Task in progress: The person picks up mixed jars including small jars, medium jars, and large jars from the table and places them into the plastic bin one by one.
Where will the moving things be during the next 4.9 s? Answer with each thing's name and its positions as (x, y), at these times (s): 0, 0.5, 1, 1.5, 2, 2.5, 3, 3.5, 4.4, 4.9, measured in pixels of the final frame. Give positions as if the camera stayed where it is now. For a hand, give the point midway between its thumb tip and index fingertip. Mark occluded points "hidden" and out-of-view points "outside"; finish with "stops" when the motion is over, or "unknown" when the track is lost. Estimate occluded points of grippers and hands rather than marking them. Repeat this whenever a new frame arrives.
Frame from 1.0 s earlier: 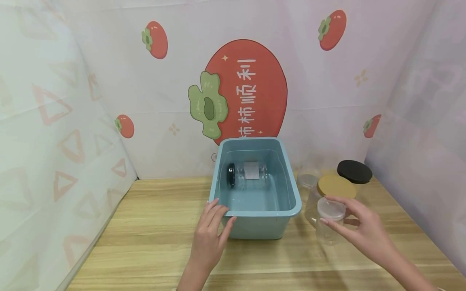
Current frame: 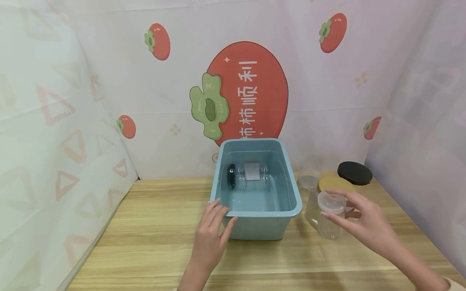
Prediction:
small clear jar with translucent white lid: (331, 214) (329, 209) (327, 205) (327, 201) (327, 196) (323, 190) (320, 184) (318, 181) (314, 173) (313, 170)
right hand: (327, 205) (325, 200) (322, 197) (321, 191) (321, 186) (318, 180) (314, 174) (312, 169) (309, 162) (308, 157)

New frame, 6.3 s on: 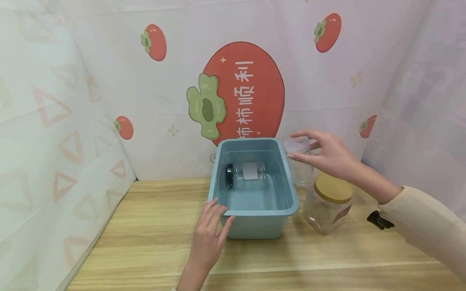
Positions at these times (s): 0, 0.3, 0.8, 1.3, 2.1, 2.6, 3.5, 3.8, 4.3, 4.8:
small clear jar with translucent white lid: (300, 161) (297, 160) (291, 159) (284, 159) (278, 157) (273, 157) (266, 158) (264, 158) (245, 201) hidden
right hand: (292, 147) (288, 147) (281, 146) (275, 148) (269, 146) (263, 146) (255, 147) (252, 148) (252, 149) (260, 150)

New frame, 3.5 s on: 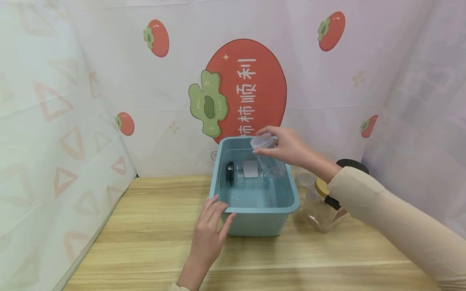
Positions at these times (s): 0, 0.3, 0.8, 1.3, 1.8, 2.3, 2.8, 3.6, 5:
small clear jar with translucent white lid: (268, 156) (266, 156) (247, 199) hidden hidden hidden hidden hidden hidden
right hand: (257, 145) (254, 146) (254, 147) (263, 149) (269, 151) (273, 154) (278, 155) (289, 159) (299, 169)

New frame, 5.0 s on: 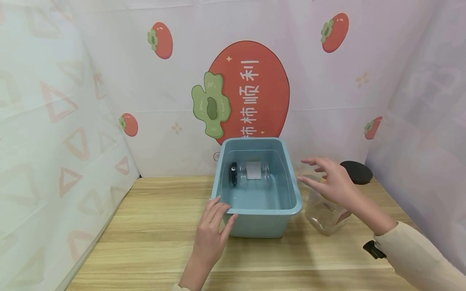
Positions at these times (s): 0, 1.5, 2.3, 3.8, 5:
right hand: (301, 171) (319, 177) (330, 182) (335, 192) (334, 195)

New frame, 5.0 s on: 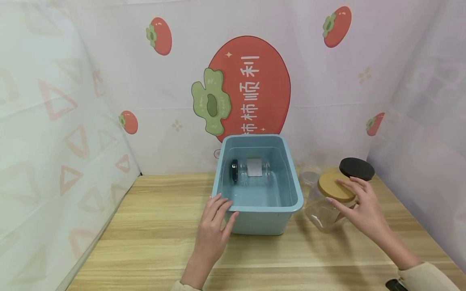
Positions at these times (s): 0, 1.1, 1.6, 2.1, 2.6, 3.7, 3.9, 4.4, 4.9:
right hand: (335, 193) (332, 188) (332, 188) (332, 187) (333, 186) (332, 184) (332, 183) (333, 180) (332, 178)

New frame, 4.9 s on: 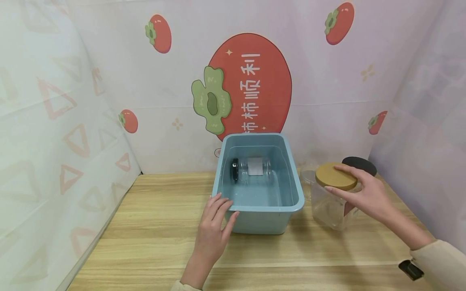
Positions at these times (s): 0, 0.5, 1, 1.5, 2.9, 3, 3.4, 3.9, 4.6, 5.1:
large clear jar with mustard-yellow lid: (333, 197) (334, 196) (335, 194) (335, 192) (335, 187) (335, 186) (335, 183) (334, 181) (333, 177) (332, 175)
right hand: (334, 178) (333, 176) (333, 174) (332, 172) (330, 166) (330, 166) (330, 163) (329, 161) (328, 156) (328, 155)

